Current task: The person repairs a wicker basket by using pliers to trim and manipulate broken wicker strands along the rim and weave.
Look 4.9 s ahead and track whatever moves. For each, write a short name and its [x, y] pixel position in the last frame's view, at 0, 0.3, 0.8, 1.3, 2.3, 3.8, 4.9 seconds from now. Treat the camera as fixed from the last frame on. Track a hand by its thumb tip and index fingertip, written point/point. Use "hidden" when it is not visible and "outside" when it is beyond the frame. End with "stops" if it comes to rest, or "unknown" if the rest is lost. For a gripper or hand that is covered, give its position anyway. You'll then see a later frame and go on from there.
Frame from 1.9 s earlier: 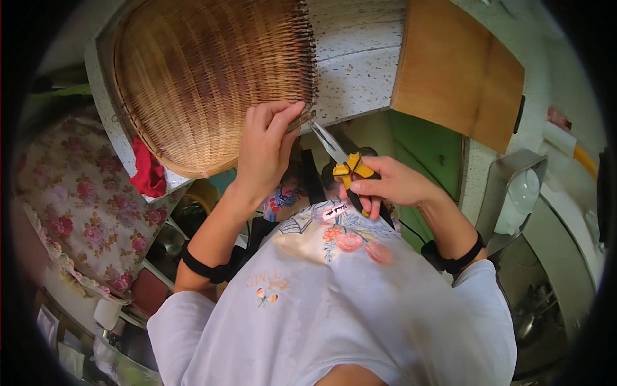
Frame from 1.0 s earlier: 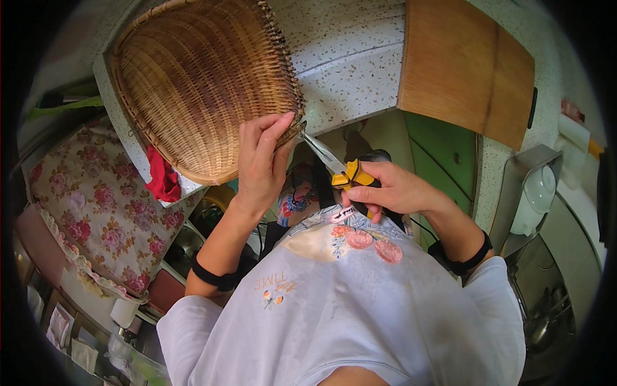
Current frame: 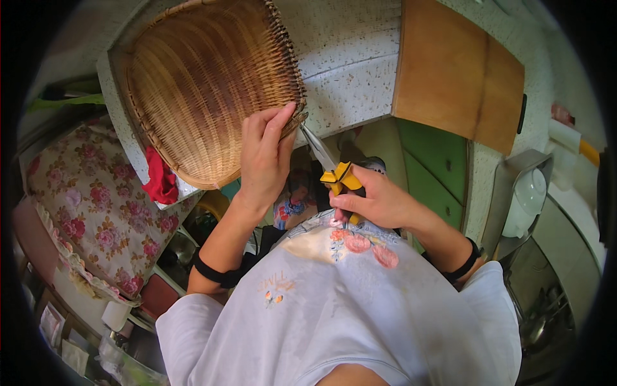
woven wicker basket: [214, 89] [207, 86] [250, 61] [255, 89] [262, 80] [274, 66] [234, 165]
yellow and black needle-nose pliers: [337, 176] [331, 169] [325, 178] [391, 162] [384, 168] [410, 94] [313, 176]
left hand: [290, 135]/[293, 106] [292, 120]/[290, 92] [293, 104]/[283, 83] [331, 129]/[334, 97] [353, 106]/[346, 95] [294, 101]/[288, 97] [278, 220]/[263, 212]
right hand: [336, 194]/[333, 184] [326, 188]/[324, 181] [318, 202]/[313, 197] [386, 184]/[386, 183] [381, 193]/[378, 190] [393, 132]/[388, 110] [316, 188]/[303, 172]

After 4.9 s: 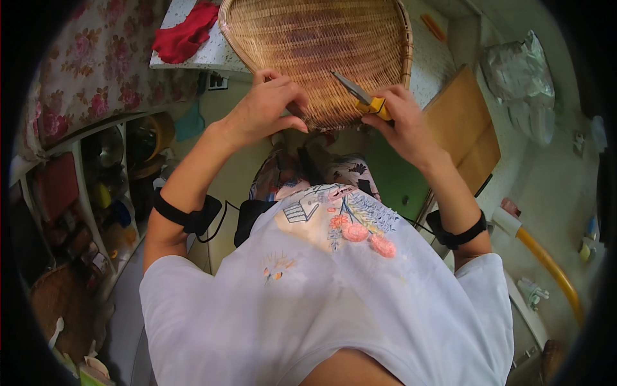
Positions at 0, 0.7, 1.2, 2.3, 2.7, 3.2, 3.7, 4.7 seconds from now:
woven wicker basket: [320, 53] [311, 34] [307, 32] [323, 29] [325, 23] [310, 24] [296, 28] [304, 17]
yellow and black needle-nose pliers: [376, 105] [355, 62] [345, 63] [363, 56] [369, 56] [372, 68] [386, 109] [407, 120]
left hand: [302, 129]/[302, 109] [283, 94]/[283, 58] [276, 92]/[277, 57] [280, 94]/[297, 68] [293, 92]/[297, 65] [305, 95]/[304, 73] [322, 107]/[317, 92] [314, 94]/[313, 76]
right hand: [367, 117]/[373, 96] [371, 66]/[358, 43] [357, 65]/[349, 47] [369, 61]/[364, 40] [375, 65]/[370, 43] [388, 66]/[382, 51] [393, 129]/[401, 120] [426, 127]/[428, 120]

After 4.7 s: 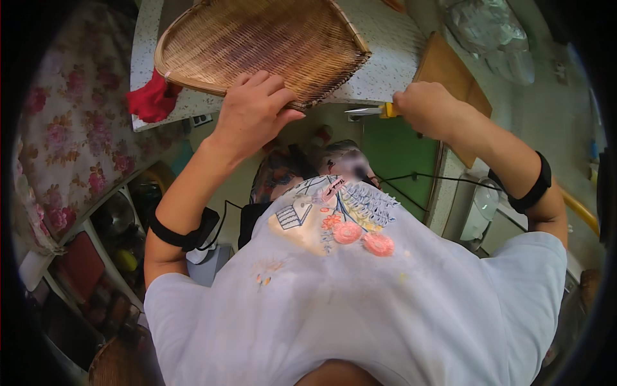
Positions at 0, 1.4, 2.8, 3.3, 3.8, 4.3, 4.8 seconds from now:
woven wicker basket: [262, 46] [263, 70] [266, 92] [272, 86] [268, 80] [268, 73] [265, 69]
yellow and black needle-nose pliers: [388, 110] [398, 105] [349, 156] [348, 130] [334, 106] [338, 100] [334, 96]
left hand: [295, 116]/[289, 100] [274, 150]/[269, 136] [278, 153]/[276, 148] [285, 142]/[284, 138] [286, 146]/[278, 134] [285, 144]/[278, 127] [284, 140]/[276, 123]
right hand: [407, 112]/[407, 104] [396, 137]/[367, 93] [345, 167]/[343, 154] [362, 131]/[348, 112] [348, 100]/[334, 89] [354, 93]/[340, 82] [347, 82]/[343, 75]

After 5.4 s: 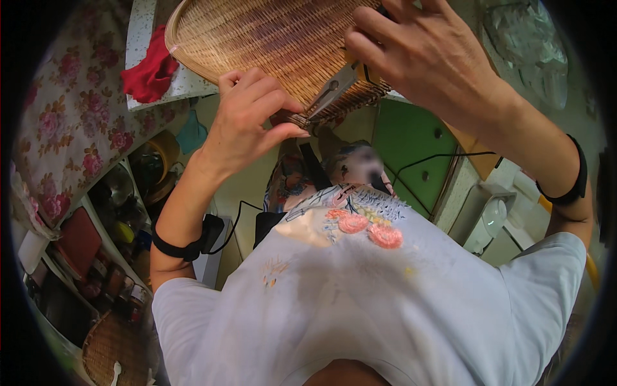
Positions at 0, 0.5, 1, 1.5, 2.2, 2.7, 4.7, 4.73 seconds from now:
woven wicker basket: [281, 43] [282, 38] [284, 31] [298, 31] [303, 30] [301, 43] [307, 13] [306, 12]
yellow and black needle-nose pliers: [359, 66] [361, 71] [368, 60] [362, 35] [354, 49] [369, 92] [368, 27] [368, 26]
left hand: [297, 134]/[288, 109] [300, 135]/[290, 108] [296, 115]/[281, 83] [308, 124]/[284, 86] [312, 125]/[293, 94] [304, 130]/[287, 109] [291, 90]/[280, 58] [290, 89]/[280, 59]
right hand: [393, 53]/[382, 34] [389, 54]/[392, 43] [396, 45]/[403, 28] [370, 12]/outside [378, 31]/[377, 15] [393, 114]/[404, 97] [387, 21]/[376, 4] [388, 20]/[376, 4]

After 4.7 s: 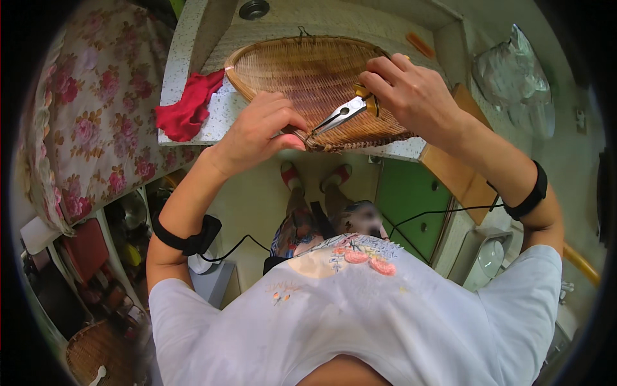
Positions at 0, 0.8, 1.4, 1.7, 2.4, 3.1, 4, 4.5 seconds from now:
yellow and black needle-nose pliers: [365, 99] [360, 96] [394, 149] [391, 167] [371, 105] [363, 107] [361, 108] [368, 122]
left hand: [305, 151]/[298, 126] [299, 150]/[294, 126] [327, 167]/[323, 146] [330, 171]/[328, 160] [310, 166]/[302, 142] [306, 163]/[298, 136] [304, 160]/[297, 135] [307, 171]/[303, 148]
right hand: [381, 92]/[371, 81] [370, 85]/[364, 73] [409, 153]/[412, 143] [391, 189]/[410, 185] [382, 96]/[370, 83] [374, 101]/[364, 88] [372, 100]/[360, 88] [378, 109]/[372, 98]

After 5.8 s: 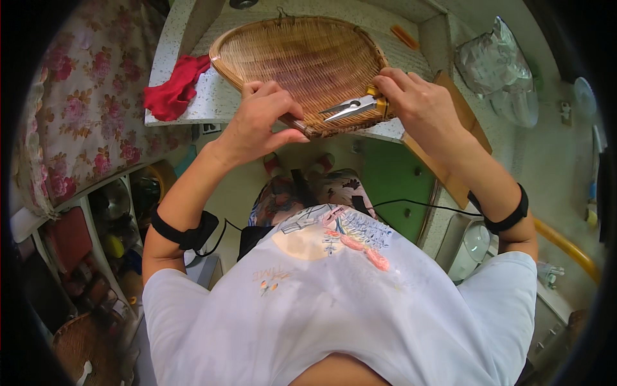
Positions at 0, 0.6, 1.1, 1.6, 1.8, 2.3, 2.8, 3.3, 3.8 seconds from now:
woven wicker basket: [304, 73] [304, 72] [303, 72] [302, 73] [302, 73] [330, 67] [456, 120] [467, 126] [467, 126]
yellow and black needle-nose pliers: [377, 99] [368, 102] [365, 103] [374, 89] [374, 91] [458, 113] [508, 185] [507, 150] [472, 95]
left hand: [300, 141]/[295, 117] [298, 138]/[290, 111] [298, 134]/[289, 107] [312, 151]/[332, 113] [318, 153]/[338, 105] [368, 145]/[372, 134] [456, 192]/[466, 185] [469, 141]/[472, 126] [416, 57]/[418, 66]
right hand: [392, 97]/[384, 87] [382, 97]/[376, 89] [378, 100]/[370, 88] [394, 84]/[386, 72] [390, 89]/[385, 77] [447, 114]/[458, 104] [506, 191]/[519, 183] [510, 150]/[522, 141] [471, 100]/[485, 82]

